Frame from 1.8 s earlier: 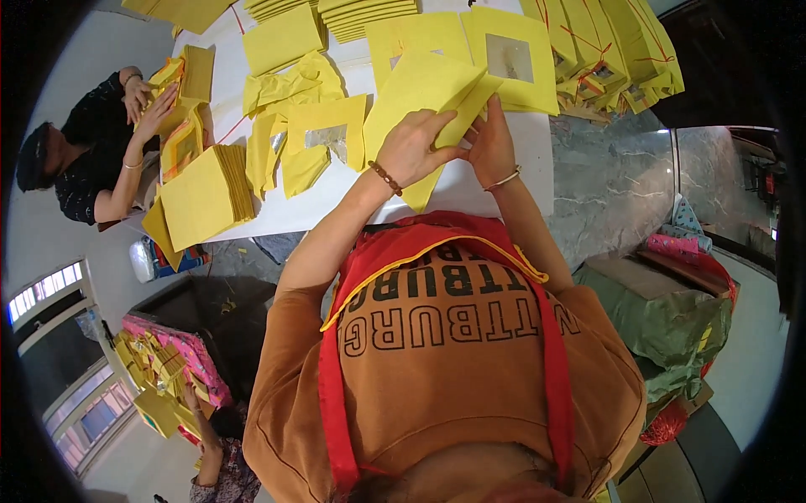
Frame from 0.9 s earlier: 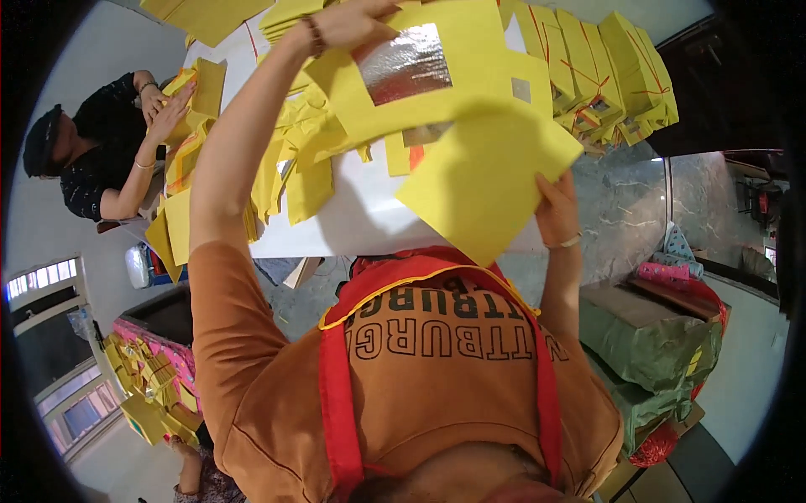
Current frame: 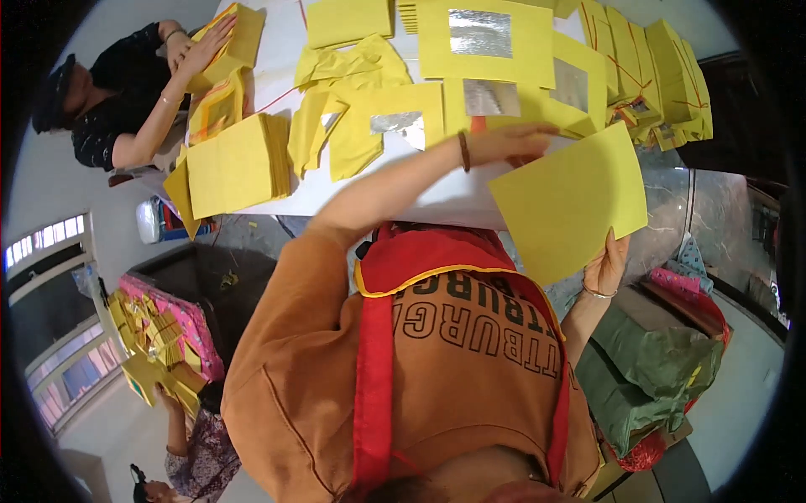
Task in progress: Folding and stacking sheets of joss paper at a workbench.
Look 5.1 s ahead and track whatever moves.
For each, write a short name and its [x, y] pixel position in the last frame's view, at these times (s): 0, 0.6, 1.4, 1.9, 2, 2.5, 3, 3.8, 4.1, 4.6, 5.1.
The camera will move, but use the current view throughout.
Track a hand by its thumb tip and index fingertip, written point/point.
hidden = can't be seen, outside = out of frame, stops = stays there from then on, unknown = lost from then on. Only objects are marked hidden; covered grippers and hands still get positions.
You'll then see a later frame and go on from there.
plain yellow paper sheet: [569, 204] [542, 204] [530, 198] [556, 193] stops
torn yellow joss paper piece with foil: [393, 119] [393, 119] [393, 119] [403, 120] [406, 121] [520, 205] [533, 232] [511, 213] [504, 210] [504, 210] [521, 191]
left hand: [542, 157]/[553, 134] [496, 180]/[511, 169] [406, 136]/[412, 97] [404, 110]/[407, 81] [392, 100]/[395, 88] [471, 215]/[483, 206] [518, 194]/[529, 174] [531, 168]/[542, 165] [521, 165]/[537, 161] [521, 165]/[529, 165] [475, 168]/[479, 158]
right hand: [611, 233]/[620, 208] [567, 229]/[576, 226] [553, 239]/[555, 243] [545, 216]/[554, 207] [527, 204]/[535, 194] [501, 219]/[506, 188] [558, 227]/[552, 207] [570, 221]/[578, 213] [569, 220]/[575, 213] [574, 222]/[583, 210] [571, 221]/[568, 198]

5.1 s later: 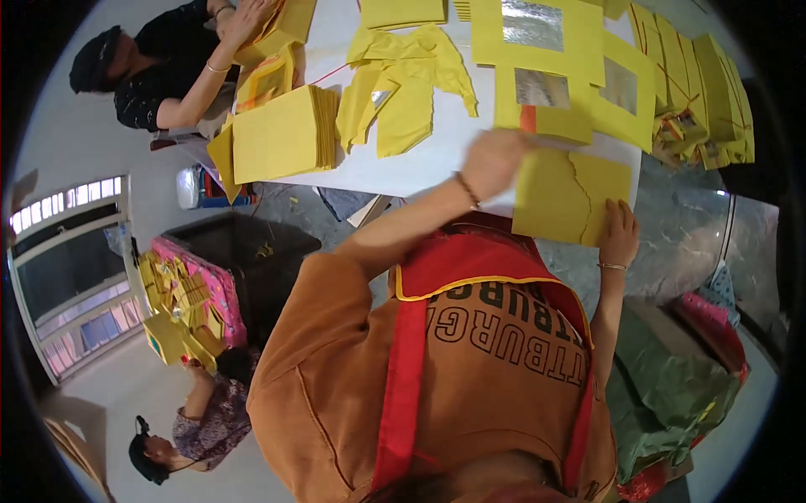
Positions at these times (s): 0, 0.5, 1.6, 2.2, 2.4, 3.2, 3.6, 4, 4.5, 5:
torn yellow joss paper piece with foil corner: [365, 107] [357, 96] [541, 184] [547, 198] [539, 195] [550, 206] [552, 209] [550, 207] [540, 197] [543, 199]
left hand: [521, 158]/[526, 148] [351, 92]/[346, 90] [527, 182]/[529, 141] [525, 196]/[538, 167] [528, 179]/[526, 140] [533, 184]/[535, 158] [536, 185]/[543, 158] [536, 189]/[542, 161] [526, 183]/[531, 144] [539, 177]/[547, 164]
right hand: [612, 225]/[611, 201] [615, 222]/[613, 197] [562, 195]/[552, 184] [569, 188]/[552, 190] [556, 188]/[549, 191] [575, 227]/[595, 225] [574, 234]/[592, 231] [569, 231]/[577, 218] [553, 197]/[563, 177] [556, 198]/[561, 183]

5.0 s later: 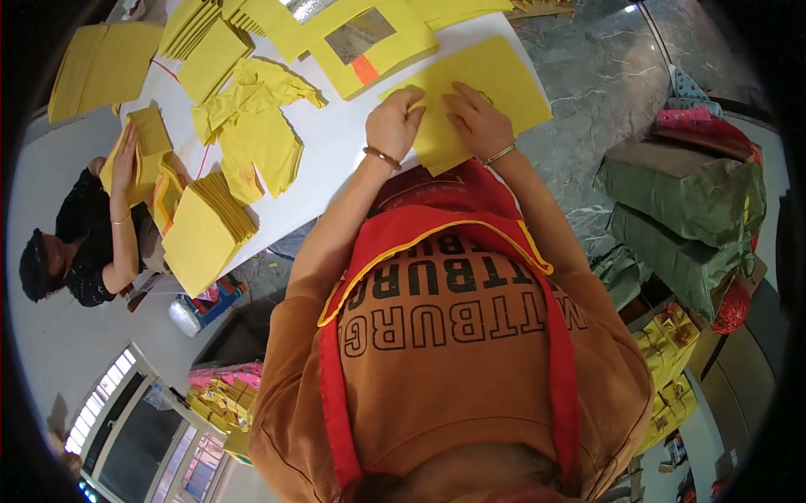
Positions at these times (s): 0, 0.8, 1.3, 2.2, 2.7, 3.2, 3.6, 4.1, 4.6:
torn yellow joss paper piece with foil: [481, 96] [481, 96] [481, 96] [481, 96] [481, 96] [481, 96] [464, 131] [511, 108] [428, 113]
torn yellow joss paper piece with foil corner: [438, 126] [494, 165] [461, 122] [462, 115] [457, 121] [513, 137] [576, 150] [548, 143] [518, 106]
left hand: [422, 109]/[420, 92] [430, 154]/[438, 123] [436, 133]/[421, 89] [423, 119]/[408, 80] [415, 129]/[398, 92] [451, 131]/[440, 94] [459, 82]/[483, 66] [462, 82]/[490, 63] [436, 159]/[448, 139]
right hand: [454, 115]/[448, 98] [526, 135]/[505, 122] [505, 127]/[497, 121] [493, 135]/[488, 125] [481, 142]/[480, 130] [515, 157]/[513, 144] [575, 168]/[580, 154] [564, 143]/[565, 116] [528, 87]/[515, 63]

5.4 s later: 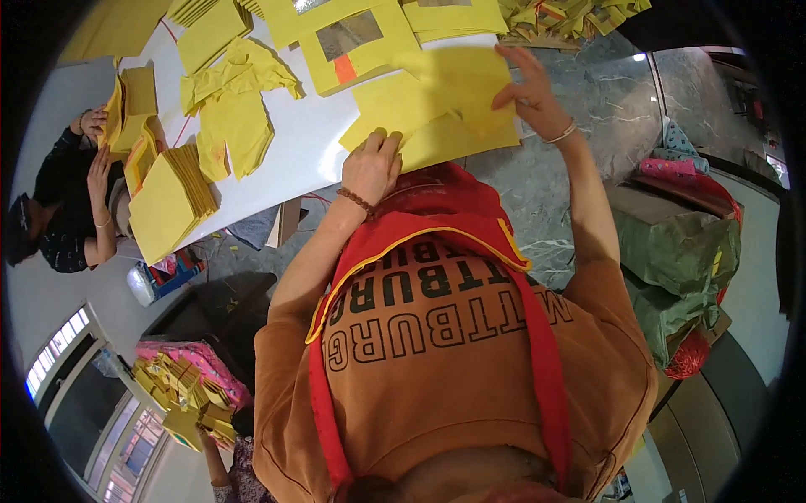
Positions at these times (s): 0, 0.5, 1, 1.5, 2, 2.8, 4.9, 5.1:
torn yellow joss paper piece with foil: [397, 111] [401, 107] [414, 115] [414, 126] [409, 127] [407, 125] stops
torn yellow joss paper piece with foil corner: [469, 86] [473, 100] [475, 111] [469, 113] stops
left hand: [394, 156]/[396, 139] [398, 147]/[402, 121] [419, 140]/[414, 107] [404, 126]/[387, 80] [391, 123]/[374, 82] [375, 124]/[362, 115] [382, 141]/[362, 116] [387, 137]/[367, 110]
right hand: [513, 102]/[504, 102] [510, 130]/[495, 121] [480, 130]/[485, 121] [448, 145]/[454, 104] unknown

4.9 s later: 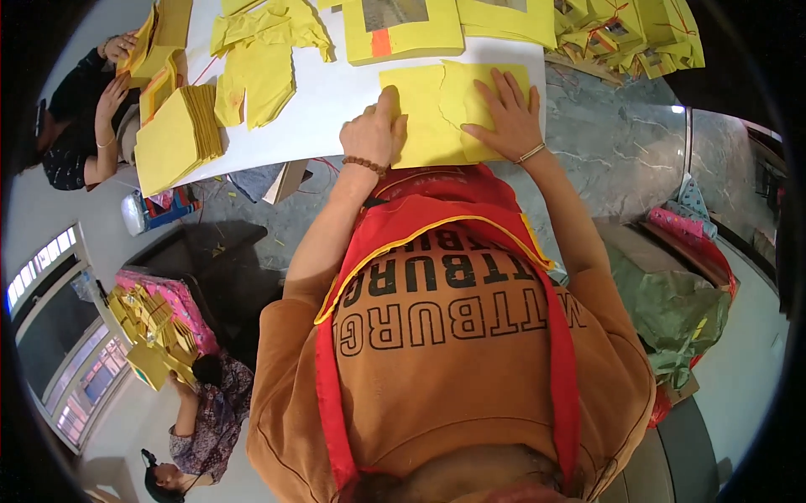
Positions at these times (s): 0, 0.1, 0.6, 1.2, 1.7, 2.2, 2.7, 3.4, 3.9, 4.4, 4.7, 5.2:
torn yellow joss paper piece with foil: [421, 116] [425, 113] [427, 113] [427, 110] [427, 110] [434, 122] stops
left hand: [402, 123]/[389, 93] [409, 120]/[395, 89] [455, 160]/[447, 94] unknown
right hand: [469, 126]/[481, 83] [469, 126]/[480, 83] [472, 154]/[475, 104] [493, 150]/[479, 128] [487, 155]/[481, 124] [482, 159]/[477, 128] [483, 152]/[475, 127] [488, 146]/[489, 118] unknown

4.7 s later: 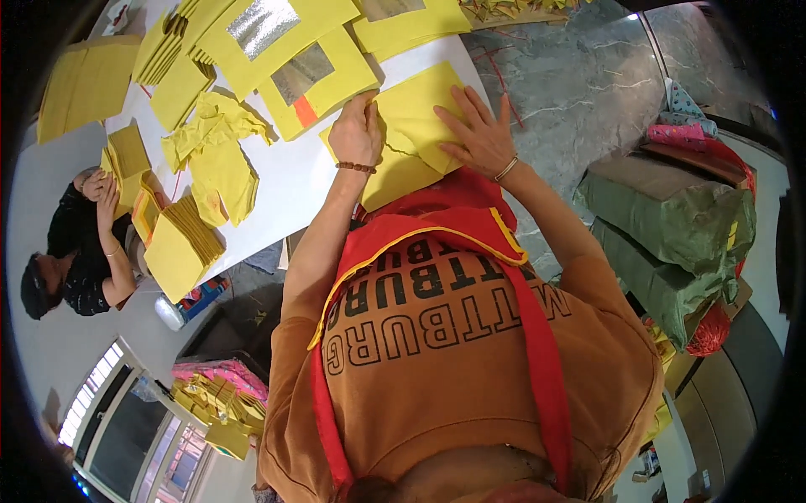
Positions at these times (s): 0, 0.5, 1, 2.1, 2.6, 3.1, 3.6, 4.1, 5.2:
torn yellow joss paper piece with foil corner: [423, 121] [423, 121] [423, 121] [423, 121] [444, 121] [447, 121] [428, 119] stops
left hand: [373, 104]/[373, 95] [378, 110]/[378, 101] [429, 133]/[416, 98] [437, 130]/[431, 92] unknown

